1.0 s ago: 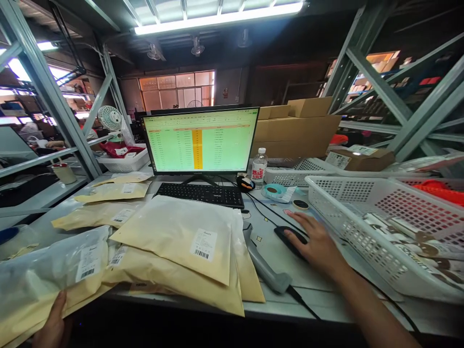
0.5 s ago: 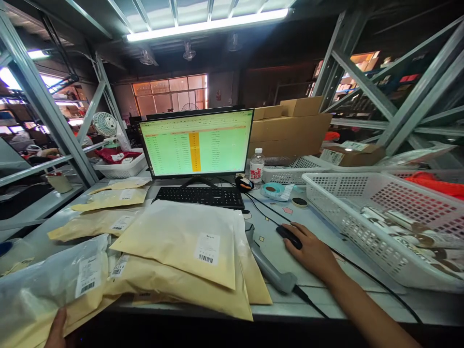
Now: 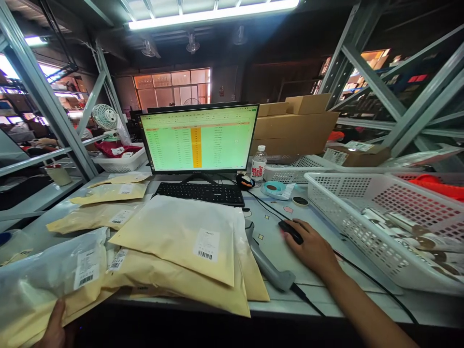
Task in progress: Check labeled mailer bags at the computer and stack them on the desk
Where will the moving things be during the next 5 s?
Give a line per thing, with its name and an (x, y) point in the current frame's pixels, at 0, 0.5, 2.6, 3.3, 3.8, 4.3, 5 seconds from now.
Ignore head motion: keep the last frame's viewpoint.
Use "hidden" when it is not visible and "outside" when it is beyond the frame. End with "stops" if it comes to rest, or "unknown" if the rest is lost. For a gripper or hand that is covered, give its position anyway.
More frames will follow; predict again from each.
yellow and translucent labeled mailer bag: (52, 282) (52, 282) hidden hidden (35, 298) (36, 297) (41, 292)

